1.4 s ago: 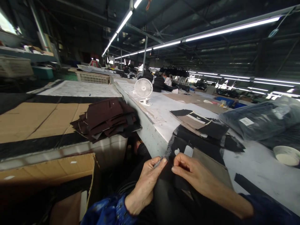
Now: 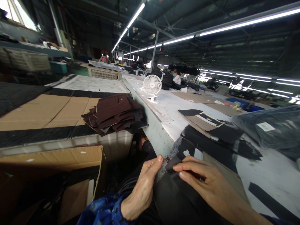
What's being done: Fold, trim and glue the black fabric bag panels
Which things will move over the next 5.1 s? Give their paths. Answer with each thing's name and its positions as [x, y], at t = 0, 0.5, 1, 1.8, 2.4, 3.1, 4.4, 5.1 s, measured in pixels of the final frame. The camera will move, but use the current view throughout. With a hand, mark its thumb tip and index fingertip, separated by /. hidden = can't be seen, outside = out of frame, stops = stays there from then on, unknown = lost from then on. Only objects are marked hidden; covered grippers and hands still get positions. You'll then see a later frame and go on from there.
black bag panel with tan pocket and white logo: [213, 172] [213, 172] [210, 174] [215, 175] [218, 177] [214, 179] [192, 187] [207, 197]
black fabric strip: [192, 200] [193, 201] [193, 202] [194, 201] [190, 201] [183, 207] hidden hidden
black fabric strip: [277, 208] [277, 208] [277, 208] [277, 208] [277, 208] [277, 208] [277, 208] outside
left hand: [160, 156]/[167, 167] [169, 162]/[170, 171] [168, 164]/[165, 172] [170, 165]/[171, 174] [159, 156]/[161, 156] [165, 160]/[161, 171] [169, 134]/[166, 134] [188, 139]/[183, 144]
right hand: [179, 171]/[172, 172] [180, 172]/[171, 173] [183, 162]/[180, 167] [174, 158]/[183, 158] [168, 185]/[171, 173] [177, 171]/[173, 180] [184, 180]/[182, 178] [271, 195]/[272, 196]

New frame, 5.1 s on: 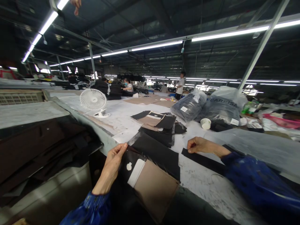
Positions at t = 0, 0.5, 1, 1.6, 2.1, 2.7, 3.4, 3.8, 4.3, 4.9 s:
black bag panel with tan pocket and white logo: [154, 184] [157, 179] [155, 182] [150, 188] [143, 194] [141, 195] [144, 195] [152, 197] [155, 200] [151, 117]
black fabric strip: [213, 166] [212, 165] [204, 163] [171, 171] [161, 178] [154, 183] [157, 183] [166, 186] [177, 181] [132, 103]
left hand: [129, 144]/[129, 150] [144, 138]/[139, 142] [141, 143]/[137, 148] [142, 148]/[141, 151] [130, 142]/[135, 157] [129, 141]/[140, 151] [140, 149]/[140, 155] [144, 155]/[152, 164] [156, 157]/[146, 166] [127, 122]/[130, 123]
right hand: [189, 152]/[190, 152] [187, 147]/[187, 147] [183, 138]/[192, 141] [155, 144]/[163, 140] [145, 154]/[140, 158] [143, 157]/[138, 162] [148, 155]/[142, 158] [151, 151]/[148, 152] [158, 148]/[149, 134] [177, 120]/[171, 117]

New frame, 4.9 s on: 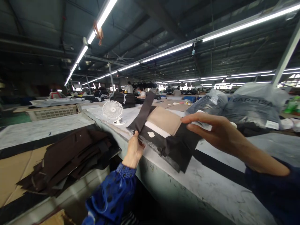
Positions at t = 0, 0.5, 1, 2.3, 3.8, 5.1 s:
black bag panel with tan pocket and white logo: [163, 124] [158, 137] [160, 139] [161, 135] [160, 137] [156, 138]
black fabric strip: [176, 142] [176, 142] [182, 140] [181, 138] [181, 137] [178, 139]
black fabric strip: [144, 111] [151, 155] [144, 139] [145, 136] [144, 137] [141, 138]
left hand: [141, 129]/[143, 130] [142, 137]/[150, 144] [186, 167]/[186, 164] [177, 154]/[176, 156] unknown
right hand: [188, 126]/[182, 123] [190, 151]/[187, 155] [194, 157]/[189, 161] [183, 153]/[184, 155] [187, 156]/[184, 157] [180, 159]/[185, 159]

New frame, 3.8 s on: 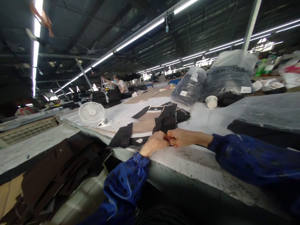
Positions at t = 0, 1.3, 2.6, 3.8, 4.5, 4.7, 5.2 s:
right hand: [173, 141]/[171, 143] [167, 145]/[171, 144] [164, 148]/[165, 145] [163, 148]/[164, 145] [160, 148]/[164, 146] [158, 147]/[164, 145] [167, 146]/[174, 141]

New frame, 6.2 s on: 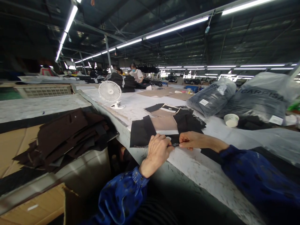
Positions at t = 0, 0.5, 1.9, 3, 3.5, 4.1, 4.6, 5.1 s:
black bag panel with tan pocket and white logo: [165, 126] [165, 125] [167, 123] [167, 122] [169, 122] stops
black fabric strip: [150, 126] [151, 126] [152, 124] [153, 123] [154, 122] [156, 123] stops
left hand: [174, 148]/[171, 148] [168, 144]/[168, 145] [166, 142]/[165, 144] [166, 141]/[166, 143] [168, 141]/[168, 142] [163, 143]/[162, 143] [161, 140]/[160, 143] [160, 140]/[160, 142]
right hand: [179, 147]/[183, 145] [173, 146]/[184, 146] [173, 143]/[174, 143] [171, 141]/[172, 138] [169, 142]/[171, 142] [170, 142]/[171, 141] [168, 142]/[171, 141] [166, 138]/[171, 137]

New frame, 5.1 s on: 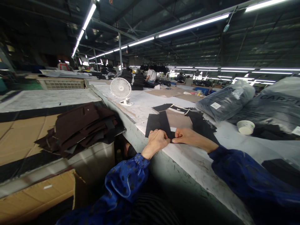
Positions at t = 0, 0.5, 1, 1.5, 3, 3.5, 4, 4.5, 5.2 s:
left hand: [168, 140]/[167, 142] [165, 131]/[167, 134] [169, 139]/[167, 141] [168, 139]/[166, 141] [162, 138]/[162, 140] [154, 128]/[157, 131] [159, 136]/[157, 139] [155, 128]/[155, 135] [157, 136]/[154, 136]
right hand: [174, 138]/[179, 138] [176, 143]/[175, 141] [173, 142]/[175, 142] [171, 141]/[175, 142] [169, 141]/[172, 140] [165, 140]/[172, 141] [164, 140]/[172, 140] [156, 140]/[170, 139] [156, 141]/[170, 139]

